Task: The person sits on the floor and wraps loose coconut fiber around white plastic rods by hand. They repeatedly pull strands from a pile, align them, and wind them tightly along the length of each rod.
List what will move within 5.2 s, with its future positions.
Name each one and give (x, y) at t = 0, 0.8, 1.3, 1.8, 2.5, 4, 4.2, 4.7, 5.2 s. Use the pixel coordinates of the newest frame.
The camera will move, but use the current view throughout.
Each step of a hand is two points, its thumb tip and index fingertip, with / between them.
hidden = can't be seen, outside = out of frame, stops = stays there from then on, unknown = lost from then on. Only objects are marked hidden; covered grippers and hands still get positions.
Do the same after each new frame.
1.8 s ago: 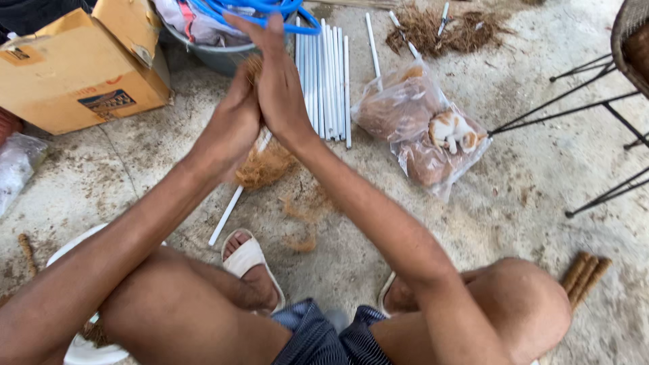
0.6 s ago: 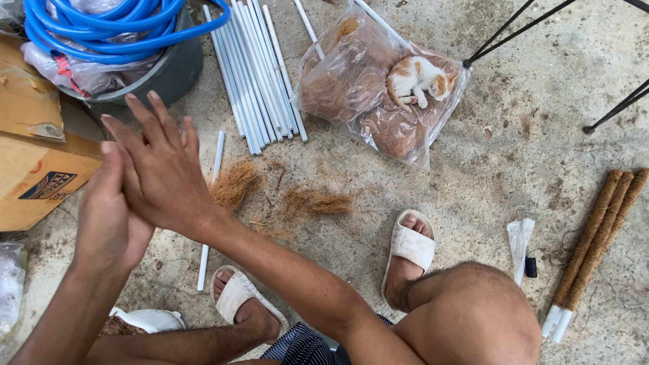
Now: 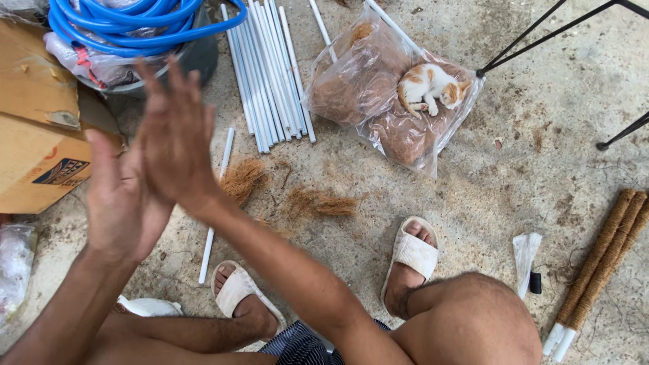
coconut fiber strand bundle: hidden hidden hidden hidden hidden (184, 111) (187, 130) (236, 145) (217, 159)
left hand: (86, 137)/(162, 109) (138, 107)/(189, 89) (176, 98)/(217, 82) (157, 100)/(200, 85) (178, 86)/(221, 78) (188, 119)/(206, 118) (155, 109)/(181, 93) (198, 115)/(220, 103) (210, 156)/(200, 156)
right hand: (135, 107)/(133, 58) (123, 110)/(112, 72) (163, 91)/(173, 51) (172, 92)/(152, 61) (193, 61)/(177, 29) (171, 69)/(145, 97) (165, 82)/(154, 104) (229, 72)/(213, 83) (292, 216)/(300, 220)

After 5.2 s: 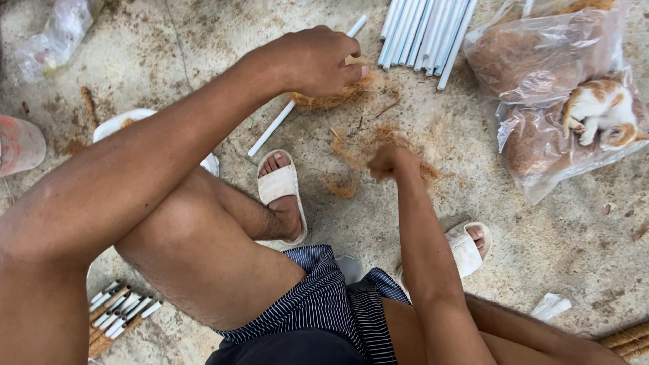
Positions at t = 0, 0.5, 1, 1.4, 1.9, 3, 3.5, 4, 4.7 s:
coconut fiber strand bundle: (365, 77) (357, 80) (351, 74) hidden hidden (341, 17) outside hidden hidden
small coconut fiber wisp: (342, 188) (342, 188) (328, 177) (337, 118) (385, 38) hidden hidden hidden hidden
left hand: (365, 72)/(346, 60) (361, 93)/(337, 89) (349, 87)/(329, 75) (341, 65)/(324, 51) (348, 22)/(348, 38) (352, 36)/(350, 19) (356, 6)/(371, 20) (385, 44)/(389, 38) (408, 1)/outside
right hand: (369, 167)/(373, 174) (343, 158)/(348, 144) (344, 189)/(340, 177) (335, 142)/(341, 146) (365, 46)/(354, 48) (351, 76)/(346, 53) (426, 10)/outside outside/(368, 5) outside

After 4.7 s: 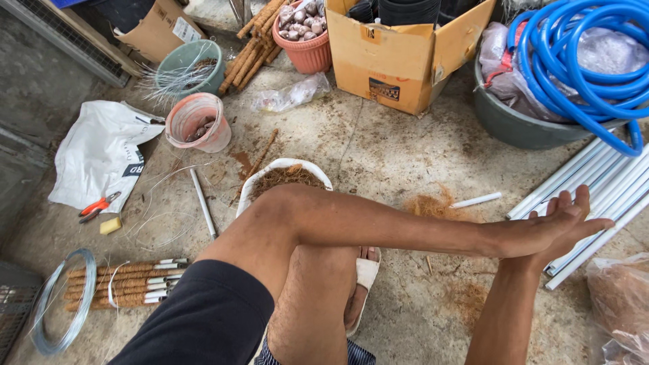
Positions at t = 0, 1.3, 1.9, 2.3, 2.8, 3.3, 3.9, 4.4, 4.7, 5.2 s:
coconut fiber strand bundle: hidden hidden (590, 220) (558, 218) hidden hidden hidden hidden (556, 196) (594, 223)
left hand: (569, 219)/(582, 212) (550, 188)/(597, 207) (564, 213)/(575, 214) (543, 232)/(542, 233) (568, 194)/(566, 163) (573, 210)/(580, 219) (590, 265)/(590, 243) (570, 194)/(584, 205) (560, 175)/(566, 147) (574, 217)/(578, 219)
right hand: (582, 224)/(597, 207) (579, 214)/(600, 190) (590, 213)/(598, 190) (606, 234)/(565, 190) (579, 228)/(560, 200) (609, 248)/(613, 205) (638, 246)/(645, 224) (570, 221)/(519, 195) (563, 217)/(522, 210) (620, 240)/(620, 200)

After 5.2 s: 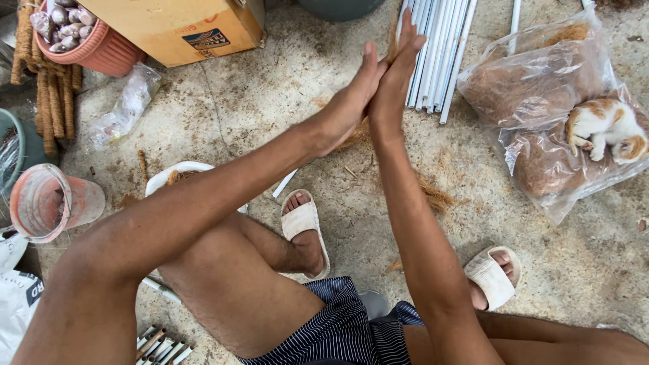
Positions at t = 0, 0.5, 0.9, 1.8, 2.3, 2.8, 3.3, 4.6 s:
coconut fiber strand bundle: (393, 43) hidden hidden hidden hidden (317, 73) (308, 62) hidden
left hand: (362, 50)/(390, 47) (357, 49)/(378, 48) (370, 63)/(388, 61) (383, 79)/(391, 78) (321, 5)/(337, 22) outside/(293, 29) (278, 5)/(281, 27) (377, 58)/(388, 56)
right hand: (412, 45)/(406, 6) (396, 67)/(388, 23) (422, 57)/(409, 14) (408, 40)/(365, 52) (323, 89)/(319, 79) (343, 95)/(349, 123) (360, 99)/(368, 125) (429, 51)/(418, 14)

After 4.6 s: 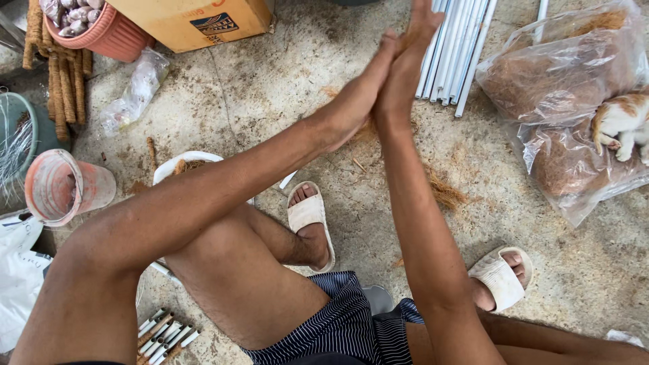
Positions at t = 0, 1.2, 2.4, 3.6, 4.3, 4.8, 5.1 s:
coconut fiber strand bundle: hidden (396, 45) (374, 30) hidden hidden hidden (421, 61)
left hand: (383, 44)/(396, 41) (374, 44)/(373, 68) (371, 42)/(386, 38) (395, 43)/(422, 32) (386, 47)/(408, 45) (377, 39)/(399, 40) (407, 79)/(413, 79)
right hand: (441, 35)/outside (443, 30)/(422, 59) (359, 68)/(356, 51) (432, 48)/(409, 6) (431, 53)/(420, 8) (419, 51)/(410, 11) (468, 40)/(455, 10)

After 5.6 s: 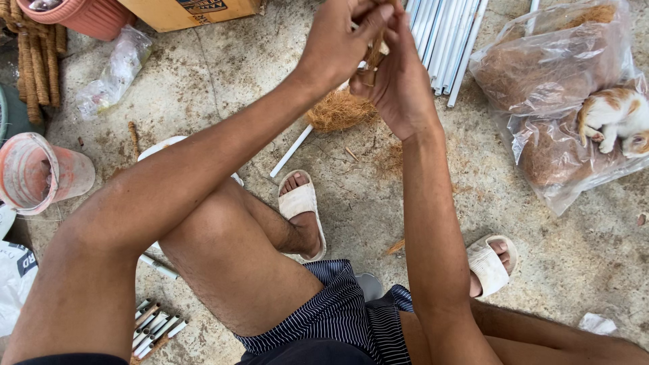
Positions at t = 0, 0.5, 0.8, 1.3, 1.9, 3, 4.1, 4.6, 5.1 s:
coconut fiber strand bundle: (373, 57) (369, 50) (366, 57) (379, 55) (394, 20) (403, 38) hidden (379, 78) hidden
left hand: (386, 13)/(396, 14) outside/(355, 19) outside/(365, 17) (379, 3)/(393, 36) (384, 22)/(403, 44) (369, 15)/(369, 72) (364, 32)/(391, 35) (369, 30)/(380, 38) (361, 58)/(360, 49)
right hand: (403, 30)/(373, 21) (382, 51)/(374, 74) (383, 51)/(382, 74) (387, 35)/(382, 37) (384, 36)/(382, 38) (389, 36)/(356, 34) (430, 30)/outside (421, 38)/(370, 34) (361, 130)/(357, 133)

